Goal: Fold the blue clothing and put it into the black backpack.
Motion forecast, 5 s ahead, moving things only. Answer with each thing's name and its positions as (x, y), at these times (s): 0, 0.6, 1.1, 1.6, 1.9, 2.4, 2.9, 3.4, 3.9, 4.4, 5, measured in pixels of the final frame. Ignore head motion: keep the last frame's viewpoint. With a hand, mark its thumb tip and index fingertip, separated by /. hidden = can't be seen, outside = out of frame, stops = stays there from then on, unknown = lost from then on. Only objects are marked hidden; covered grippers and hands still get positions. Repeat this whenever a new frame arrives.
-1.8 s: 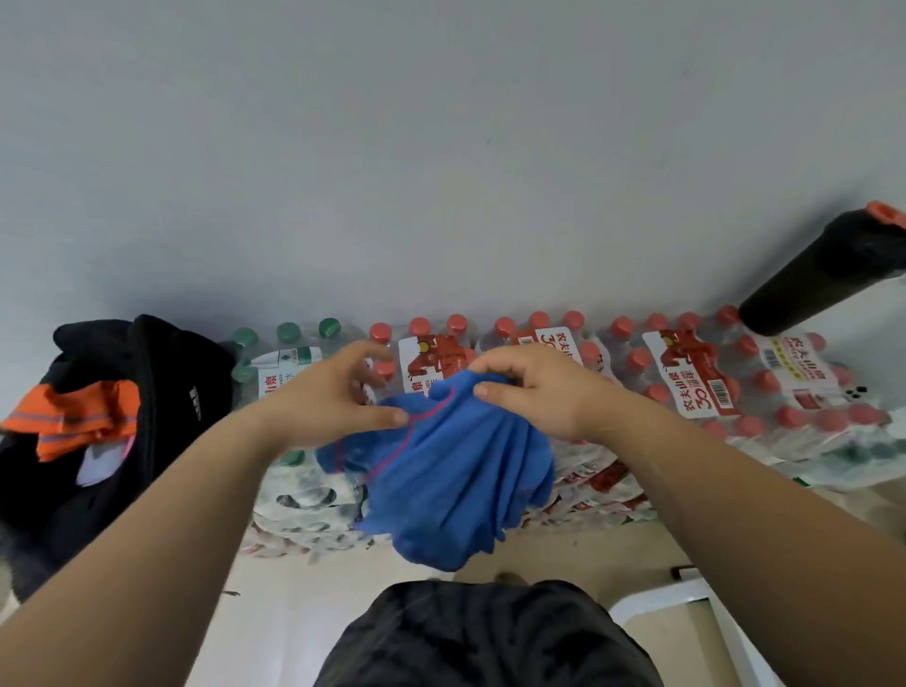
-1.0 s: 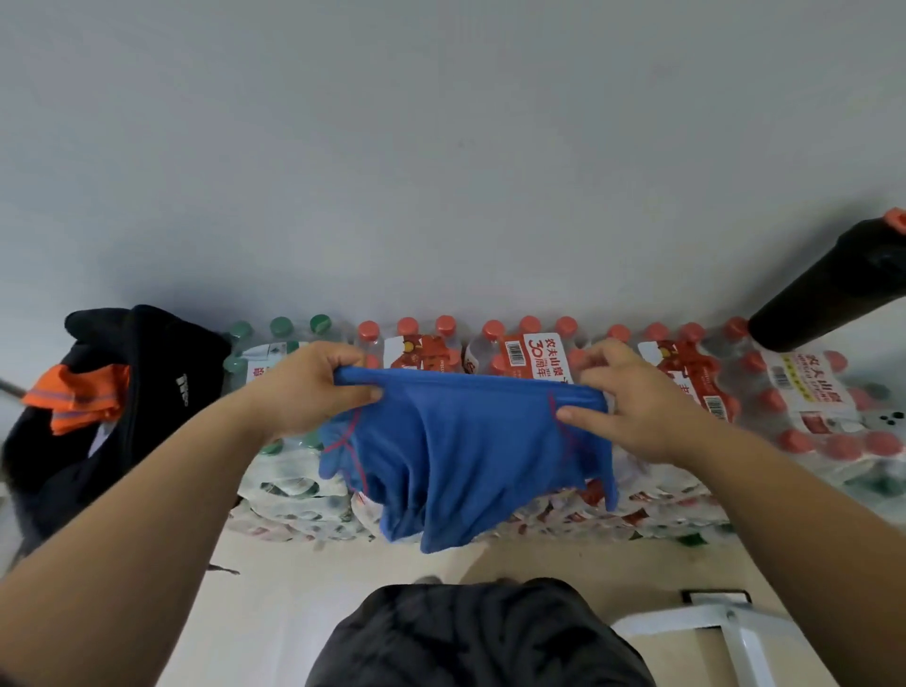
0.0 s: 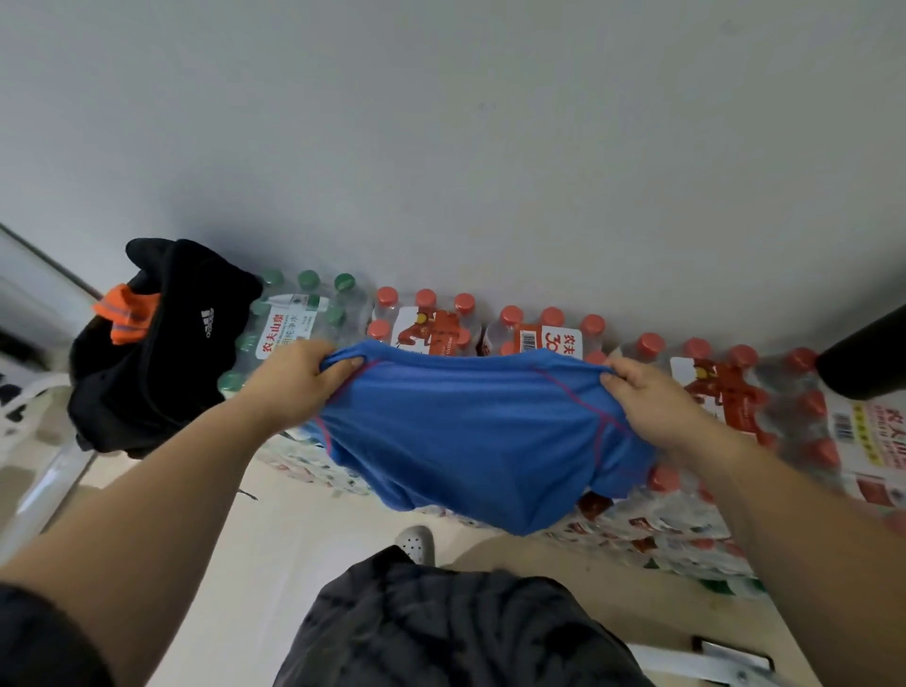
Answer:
blue T-shirt: (478, 429) (465, 381) (445, 372) (459, 373) (460, 378) (479, 373) (483, 365) (465, 364) (470, 377) (460, 378) (458, 381)
left hand: (360, 358)/(337, 381) (378, 290)/(373, 279) (417, 344)/(405, 295) (533, 383)/(530, 329) (546, 403)/(535, 333) (584, 396)/(561, 314) (572, 403)/(553, 321) (564, 416)/(547, 314) (490, 366)/(461, 300) (364, 361)/(347, 350) (337, 363)/(344, 362)
right hand: (599, 370)/(587, 386) (576, 317)/(592, 301) (476, 366)/(518, 323) (569, 368)/(587, 326) (584, 360)/(605, 343) (613, 371)/(633, 367) (651, 333)/(656, 344) (558, 341)/(568, 317) (520, 380)/(552, 334) (475, 359)/(515, 319) (437, 361)/(459, 318)

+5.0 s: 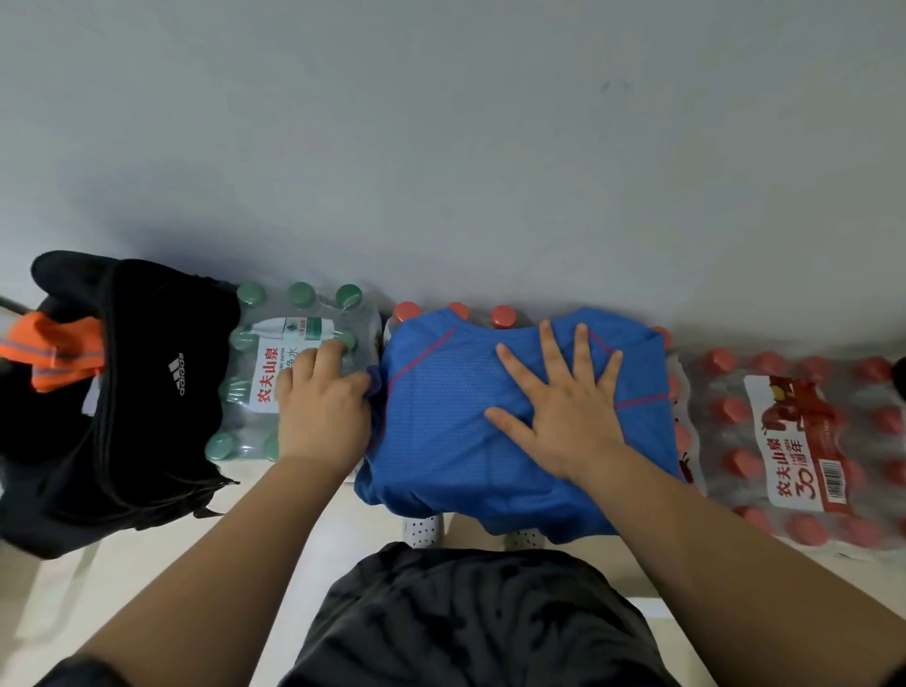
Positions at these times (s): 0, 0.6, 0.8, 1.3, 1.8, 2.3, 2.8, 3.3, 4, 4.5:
blue T-shirt: (512, 422) (506, 426) (509, 427) (509, 426) (505, 425) (524, 425) (525, 426) (522, 422) (524, 429) (540, 422)
left hand: (356, 405)/(363, 402) (349, 398)/(346, 377) (338, 361)/(344, 351) (322, 383)/(331, 361) (299, 348)/(325, 349) (384, 346)/(397, 345) (417, 363)/(408, 319) (430, 363)/(416, 312) (426, 357)/(417, 328) (432, 326)/(416, 315)
right hand: (490, 405)/(505, 342) (479, 416)/(509, 335) (480, 416)/(508, 336) (481, 414)/(504, 339) (481, 414)/(504, 339) (482, 412)/(505, 339) (616, 358)/(634, 326) (606, 358)/(614, 330) (614, 394)/(621, 364) (659, 351)/(686, 339)

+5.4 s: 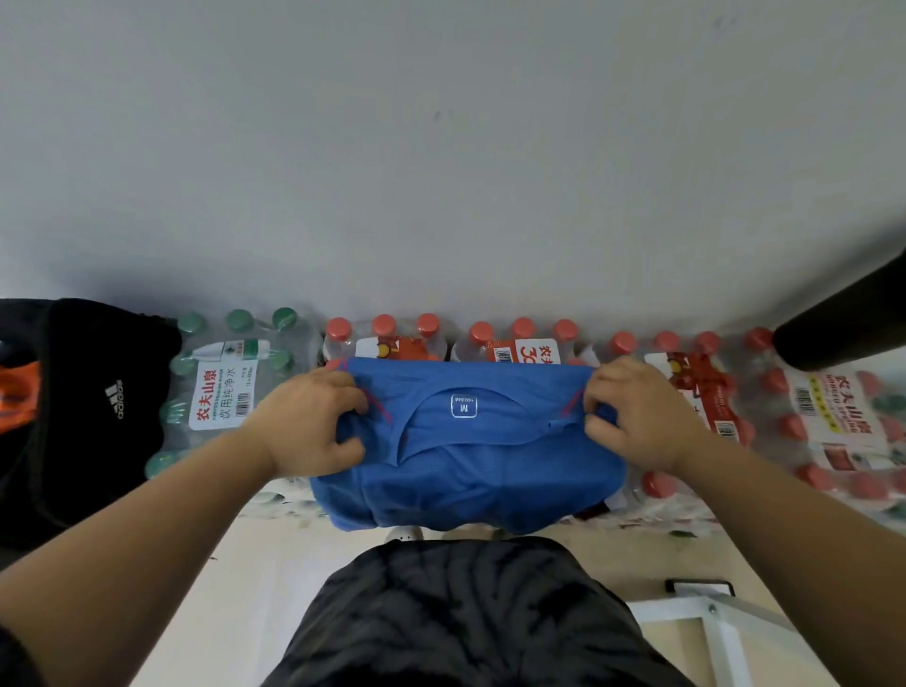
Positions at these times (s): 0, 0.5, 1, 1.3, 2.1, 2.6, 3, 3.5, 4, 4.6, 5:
blue T-shirt: (467, 442) (469, 443) (467, 417) (468, 410) (465, 434) (464, 434) (463, 402) (464, 430) (461, 429) (464, 424) (457, 379)
left hand: (354, 441)/(361, 424) (377, 389)/(372, 368) (355, 326)/(351, 321) (340, 308)/(334, 306) (377, 380)/(369, 350) (364, 394)/(349, 377) (353, 312)/(350, 304) (337, 411)/(342, 401) (358, 373)/(351, 363) (362, 381)/(352, 361) (349, 323)/(350, 315)
right hand: (590, 420)/(596, 418) (557, 404)/(566, 377) (572, 327)/(582, 313) (580, 311)/(588, 302) (555, 359)/(557, 343) (552, 385)/(558, 363) (573, 315)/(575, 301) (579, 400)/(574, 384) (544, 361)/(551, 345) (547, 363)/(554, 347) (572, 315)/(568, 305)

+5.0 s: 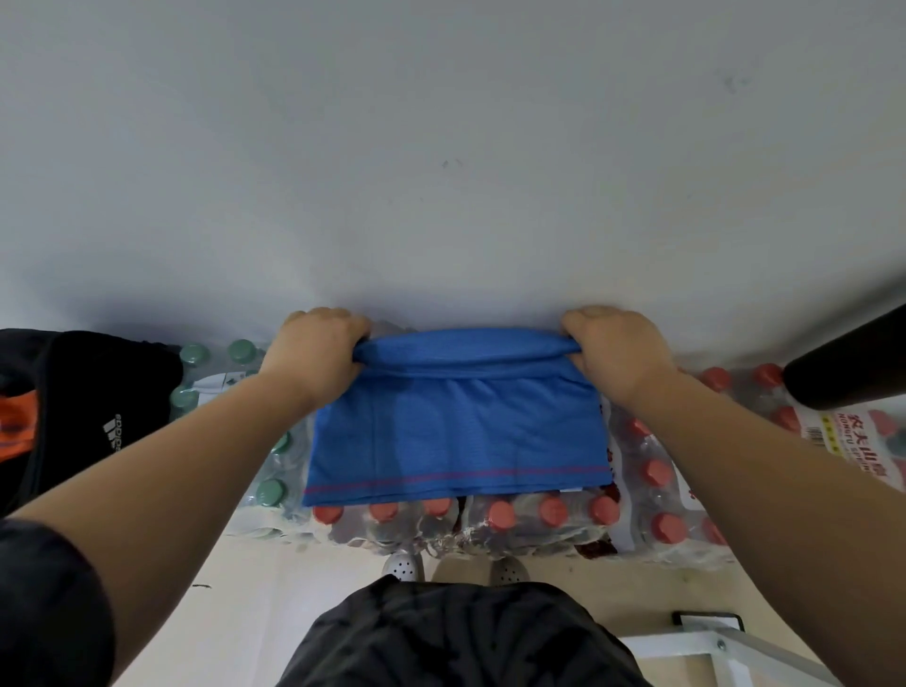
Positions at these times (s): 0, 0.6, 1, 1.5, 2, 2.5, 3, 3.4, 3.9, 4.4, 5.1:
blue T-shirt: (462, 415) (462, 433) (462, 435) (459, 446) (476, 448) (481, 448) (452, 454) (452, 457) (448, 450) (470, 439) (560, 442)
left hand: (353, 357)/(354, 348) (365, 412)/(357, 401) (371, 412)/(356, 403) (375, 501)/(353, 477) (428, 465)/(418, 413) (387, 451)/(376, 404) (358, 470)/(350, 411) (354, 471)/(356, 415) (338, 443)/(342, 407) (379, 396)/(378, 344) (606, 455)/(593, 440)
right hand: (578, 350)/(575, 340) (558, 399)/(564, 387) (548, 404)/(555, 380) (571, 469)/(569, 447) (487, 480)/(483, 411) (509, 488)/(527, 427) (438, 497)/(469, 441) (421, 489)/(459, 423) (430, 491)/(467, 423) (524, 477)/(552, 417) (643, 456)/(602, 421)

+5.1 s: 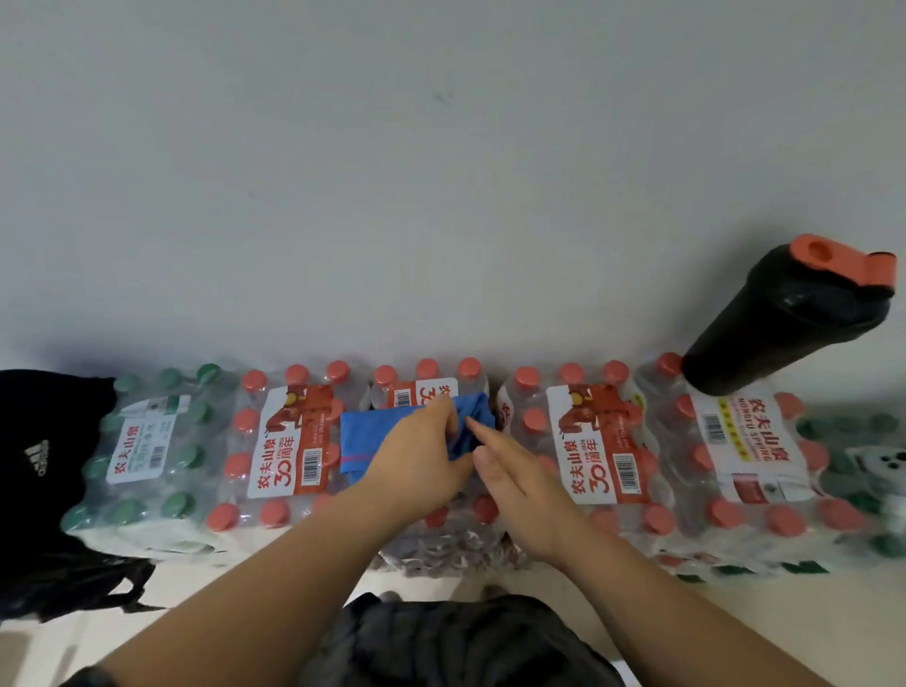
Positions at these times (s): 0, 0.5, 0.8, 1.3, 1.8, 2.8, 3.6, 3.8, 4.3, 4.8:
blue T-shirt: (411, 439) (422, 442) (420, 444) (413, 441) (407, 439) (418, 428) (440, 436) (454, 438) (453, 436) (315, 455)
left hand: (466, 451)/(449, 437) (482, 484)/(480, 425) (476, 497)/(468, 424) (365, 430)/(335, 393) (381, 447)/(373, 404) (402, 421)/(409, 375) (427, 437)/(439, 401) (447, 442)/(462, 406) (451, 437)/(452, 390) (313, 450)/(293, 389)
right hand: (476, 447)/(460, 418) (497, 445)/(496, 409) (469, 498)/(476, 424) (393, 502)/(417, 416) (401, 494)/(417, 421) (412, 460)/(427, 412) (443, 496)/(456, 425) (453, 489)/(460, 417) (466, 478)/(461, 422) (324, 440)/(337, 380)

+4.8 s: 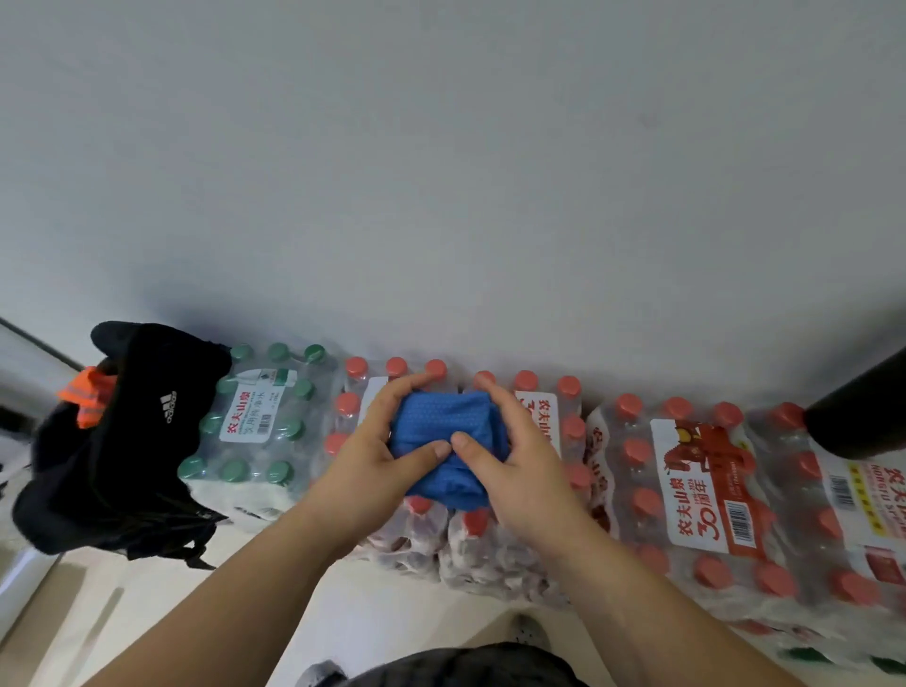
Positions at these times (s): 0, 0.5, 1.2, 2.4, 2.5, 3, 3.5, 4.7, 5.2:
blue T-shirt: (447, 446) (81, 507) outside (60, 450) (75, 450) (93, 394) (155, 401) (144, 400) (144, 400)
black Adidas backpack: (125, 442) (125, 442) (125, 442) (121, 434) (114, 431) (73, 429) (76, 418) (17, 448) (34, 435)
left hand: (446, 441)/(440, 379) (73, 496)/(76, 456) outside (67, 449)/(110, 421) (81, 450)/(117, 415) (94, 391)/(113, 364) (135, 412)/(159, 395) (102, 370)/(138, 346) (107, 360)/(126, 348)
right hand: (455, 433)/(471, 378) (123, 491)/(122, 474) outside (119, 432)/(137, 410) (109, 432)/(138, 422) (84, 479)/(122, 427) (114, 451)/(136, 378) (47, 495)/(100, 460) (87, 487)/(98, 450)

